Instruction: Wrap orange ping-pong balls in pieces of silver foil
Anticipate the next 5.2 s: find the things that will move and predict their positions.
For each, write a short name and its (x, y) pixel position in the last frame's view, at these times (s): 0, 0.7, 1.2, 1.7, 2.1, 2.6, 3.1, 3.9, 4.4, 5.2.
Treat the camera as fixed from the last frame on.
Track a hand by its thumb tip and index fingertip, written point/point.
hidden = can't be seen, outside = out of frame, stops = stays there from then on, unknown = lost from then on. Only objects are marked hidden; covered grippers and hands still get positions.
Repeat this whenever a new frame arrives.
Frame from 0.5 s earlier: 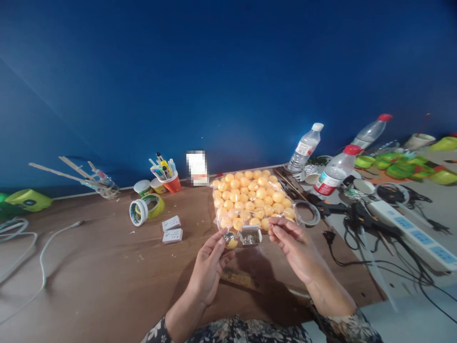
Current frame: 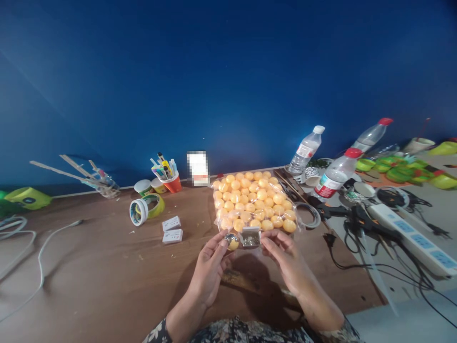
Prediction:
orange ping-pong ball partly covered in silver: (232, 242) (236, 243) (238, 242) stops
left hand: (227, 240)/(228, 231) (235, 247)/(231, 232) (238, 248)/(234, 234) (238, 249)/(234, 235) stops
right hand: (263, 239)/(263, 238) (245, 248)/(246, 253) (244, 250)/(246, 252) (245, 249)/(245, 252) (245, 250)/(247, 254) (245, 249)/(246, 256) (245, 250)/(248, 259) (247, 250)/(247, 259) (248, 249)/(244, 252) (249, 249)/(247, 255)

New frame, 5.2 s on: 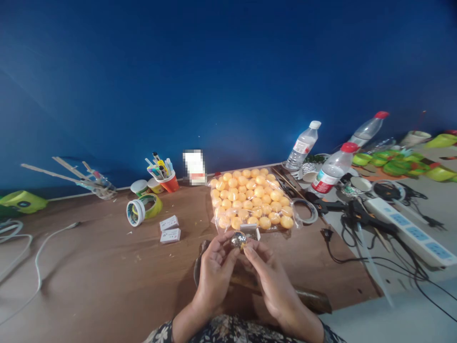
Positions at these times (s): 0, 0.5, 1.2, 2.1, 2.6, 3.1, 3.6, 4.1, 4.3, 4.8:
orange ping-pong ball partly covered in silver: (239, 240) (240, 241) (239, 241) (223, 240) (221, 243) (226, 245) (228, 243) (229, 243) stops
left hand: (238, 249)/(233, 235) (240, 251)/(235, 236) (239, 248)/(234, 233) (219, 240)/(220, 232) (214, 238)/(224, 243) (222, 240)/(224, 241) (224, 240)/(227, 234) (226, 241)/(226, 230) (226, 243)/(227, 230) (229, 245)/(228, 231)
right hand: (245, 247)/(244, 253) (246, 247)/(245, 255) (249, 242)/(249, 245) (254, 241)/(249, 244) (251, 240)/(247, 248) (248, 241)/(247, 246) (250, 238)/(242, 237) (239, 244)/(240, 242) (241, 245)/(241, 244) (244, 246)/(243, 249)

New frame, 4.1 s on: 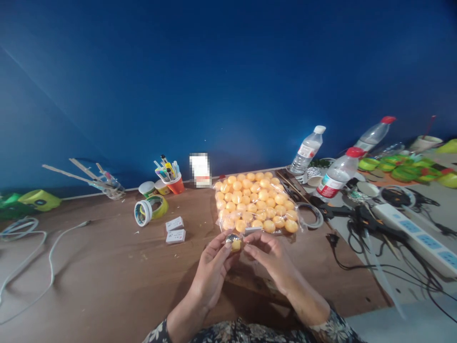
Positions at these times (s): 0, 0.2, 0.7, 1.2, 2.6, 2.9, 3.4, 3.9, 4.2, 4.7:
left hand: (231, 242)/(231, 231) (231, 244)/(232, 232) (234, 246)/(233, 233) (234, 246)/(233, 233) (239, 247)/(235, 234) (242, 250)/(236, 238) stops
right hand: (244, 245)/(245, 243) (246, 246)/(246, 245) (249, 247)/(248, 250) (247, 248)/(247, 249) (253, 249)/(247, 248) (251, 249)/(248, 253) (247, 251)/(248, 255) stops

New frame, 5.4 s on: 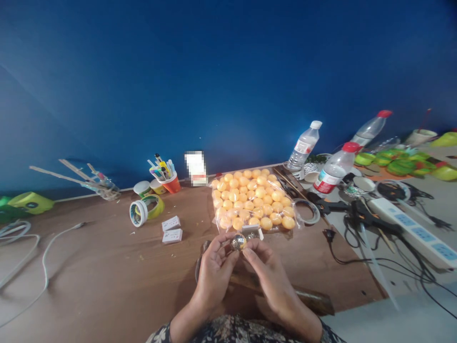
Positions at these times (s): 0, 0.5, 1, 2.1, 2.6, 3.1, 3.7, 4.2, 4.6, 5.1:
orange ping-pong ball partly covered in silver: (239, 242) (240, 242) (240, 242) (242, 244) (243, 244) (244, 245) (240, 244) (241, 246) (229, 248) (223, 249)
left hand: (239, 250)/(235, 236) (238, 252)/(236, 235) (238, 252)/(237, 235) (239, 254)/(240, 235) (239, 254)/(240, 236) (240, 256)/(241, 236) (233, 244)/(235, 236) (234, 243)/(238, 237) (224, 240)/(227, 235) (216, 240)/(223, 240)
right hand: (243, 248)/(245, 254) (245, 248)/(246, 253) (244, 248)/(247, 255) (245, 251)/(244, 255) (247, 248)/(243, 250) (247, 249)/(250, 252) (244, 251)/(248, 247) (244, 252)/(246, 252) (259, 238)/(259, 235) (252, 240)/(249, 244)

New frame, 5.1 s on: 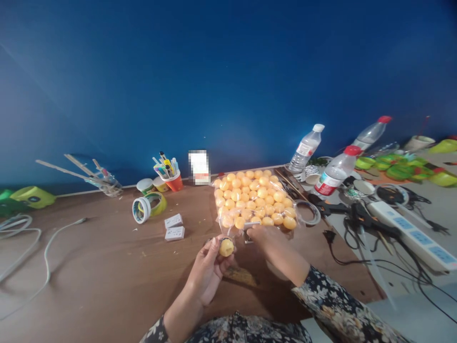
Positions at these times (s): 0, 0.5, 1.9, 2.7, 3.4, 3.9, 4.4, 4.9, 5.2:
orange ping-pong ball partly covered in silver: (226, 247) (230, 244) (235, 242) (237, 241) (240, 241) stops
left hand: (220, 237)/(226, 237) (225, 243)/(228, 235) (233, 242)/(232, 230) (236, 243)/(233, 230) (240, 247)/(237, 234) stops
right hand: (254, 239)/(251, 243) (254, 233)/(252, 237) (250, 241)/(249, 242) (246, 245)/(247, 249) (248, 247)/(246, 252) stops

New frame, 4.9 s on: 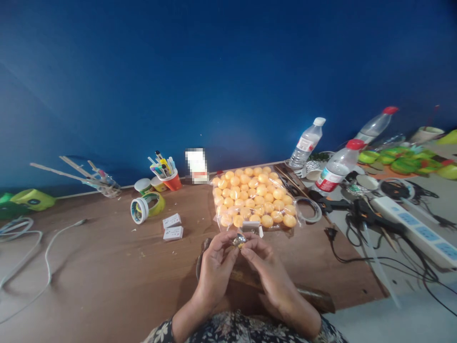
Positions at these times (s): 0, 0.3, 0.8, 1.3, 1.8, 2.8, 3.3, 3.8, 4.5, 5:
orange ping-pong ball partly covered in silver: (239, 241) (239, 241) (240, 242) (242, 243) (241, 242) (238, 249) (232, 247) (228, 249) (238, 254) (240, 255)
left hand: (239, 247)/(237, 235) (239, 247)/(236, 235) (238, 249)/(238, 237) (239, 252)/(241, 239) (241, 249)/(238, 235) (235, 245)/(233, 240) (227, 239)/(231, 236) (219, 237)/(228, 238) (236, 245)/(240, 239) (237, 246)/(241, 239)
right hand: (242, 249)/(243, 253) (242, 248)/(242, 253) (243, 249)/(242, 251) (243, 250)/(243, 250) (247, 244)/(249, 244) (238, 253)/(238, 243) (257, 237)/(253, 241) (254, 235)/(251, 242) (246, 243)/(241, 247) (242, 240)/(243, 243)

